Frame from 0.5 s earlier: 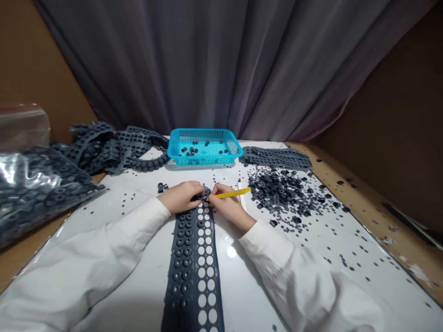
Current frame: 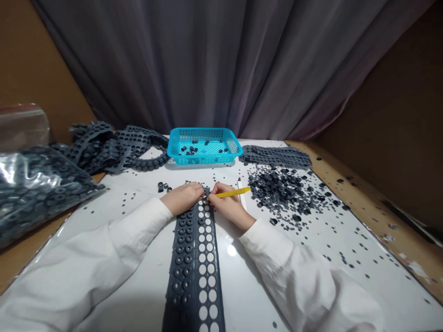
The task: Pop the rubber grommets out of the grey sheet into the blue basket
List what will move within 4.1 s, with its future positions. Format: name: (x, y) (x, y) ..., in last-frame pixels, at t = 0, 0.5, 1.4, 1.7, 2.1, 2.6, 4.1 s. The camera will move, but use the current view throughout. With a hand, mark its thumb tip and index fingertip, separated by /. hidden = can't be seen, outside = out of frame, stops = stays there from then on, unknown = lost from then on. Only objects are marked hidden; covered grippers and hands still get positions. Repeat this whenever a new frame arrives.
left hand: (202, 196)/(201, 202) (196, 182)/(196, 182) (206, 182)/(207, 183) (206, 194)/(209, 192) (208, 189)/(208, 193) (202, 174)/(204, 176) (200, 188)/(204, 188)
right hand: (211, 197)/(213, 198) (211, 196)/(213, 198) (216, 191)/(218, 192) (215, 191)/(219, 192) (216, 192)/(218, 193) (216, 189)/(217, 190) (211, 190)/(213, 190)

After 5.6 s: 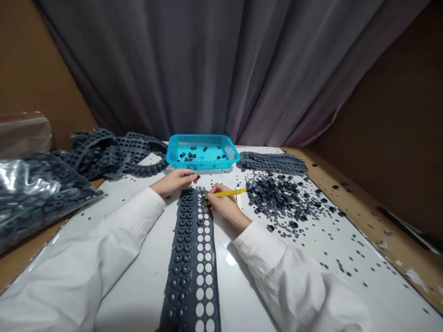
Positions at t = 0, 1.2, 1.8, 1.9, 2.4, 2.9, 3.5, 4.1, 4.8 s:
yellow pen-shaped tool: (227, 194) hidden (219, 181) (219, 183) stops
dark rubber grommet: (197, 176) (198, 166) hidden hidden hidden hidden hidden hidden hidden
left hand: (199, 176)/(199, 181) (194, 168)/(196, 166) (190, 193)/(195, 193) (189, 194)/(195, 193) (189, 194)/(195, 193) (191, 192)/(191, 196) stops

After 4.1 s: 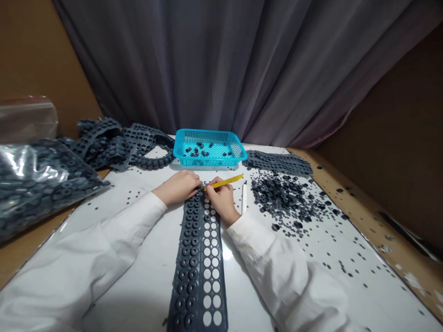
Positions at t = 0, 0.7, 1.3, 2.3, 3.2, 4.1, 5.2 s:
dark rubber grommet: hidden hidden hidden (196, 181) (199, 170) (197, 169) hidden
left hand: (197, 191)/(197, 190) (197, 188)/(196, 190) (198, 187)/(198, 189) (198, 181)/(199, 183) (198, 169)/(201, 175) (196, 165)/(200, 176) (197, 179)/(197, 178)

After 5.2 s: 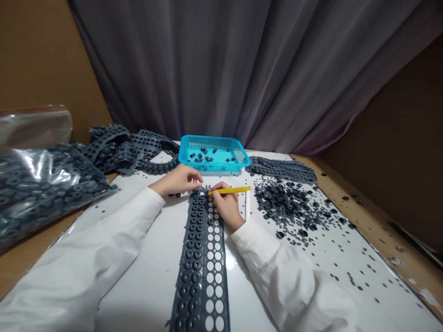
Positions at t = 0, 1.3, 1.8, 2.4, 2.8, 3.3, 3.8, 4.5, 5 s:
dark rubber grommet: hidden hidden hidden hidden hidden (204, 199) (202, 194) (200, 186) (201, 186)
left hand: (201, 184)/(201, 183) (202, 195)/(203, 200) (200, 186)/(200, 187) (203, 186)/(206, 189) (200, 181)/(200, 189) (203, 203)/(205, 200) (202, 200)/(203, 204) (203, 187)/(202, 186) (201, 181)/(205, 189)
right hand: (214, 192)/(213, 192) (213, 194)/(214, 199) (213, 194)/(214, 198) (213, 196)/(214, 201) (213, 195)/(215, 201) (213, 195)/(215, 201) (213, 196)/(215, 201) (213, 197)/(215, 201) (211, 198)/(212, 201)

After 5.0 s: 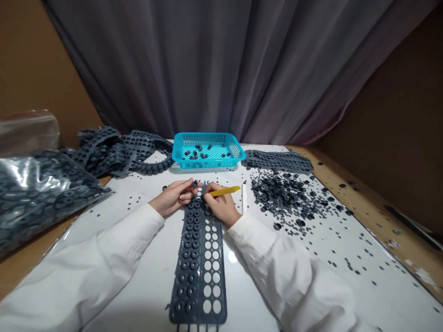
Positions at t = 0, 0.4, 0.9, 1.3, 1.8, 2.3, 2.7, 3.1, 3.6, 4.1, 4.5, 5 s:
dark rubber grommet: hidden hidden hidden (200, 198) (199, 196) (199, 194) (198, 193) (199, 191) (196, 183) (191, 185) (191, 181) hidden
left hand: (195, 179)/(200, 186) (193, 180)/(199, 185) (199, 193)/(198, 195) (197, 200)/(202, 197) (199, 202)/(203, 204) (198, 196)/(200, 199) (199, 192)/(199, 193) (200, 193)/(201, 192) (198, 185)/(199, 184) (192, 177)/(196, 185) (191, 175)/(196, 185) (202, 138)/(203, 134)

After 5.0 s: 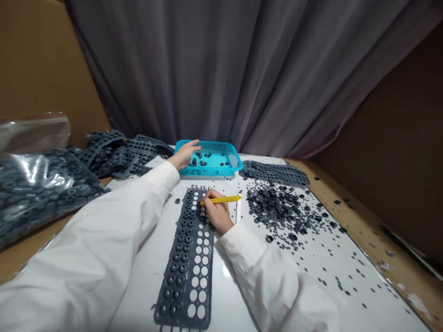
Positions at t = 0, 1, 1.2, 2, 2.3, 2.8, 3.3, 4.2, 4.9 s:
yellow pen-shaped tool: (222, 200) (225, 208) (223, 208) (224, 205) (223, 206) (223, 207) (224, 206) (225, 209) (226, 210)
left hand: (202, 146)/(203, 143) (192, 213)/(198, 210) (193, 214)/(197, 211) (194, 213)/(194, 213) (192, 210)/(193, 213) (193, 205)/(194, 207) (194, 200)/(195, 198) (192, 198)/(193, 208) (192, 207)/(193, 206)
right hand: (207, 199)/(207, 203) (205, 209)/(205, 213) (204, 209)/(206, 215) (205, 207)/(207, 213) (205, 208)/(208, 214) (205, 208)/(208, 215) (205, 208)/(207, 214) (205, 209)/(208, 215) (206, 212)/(208, 219)

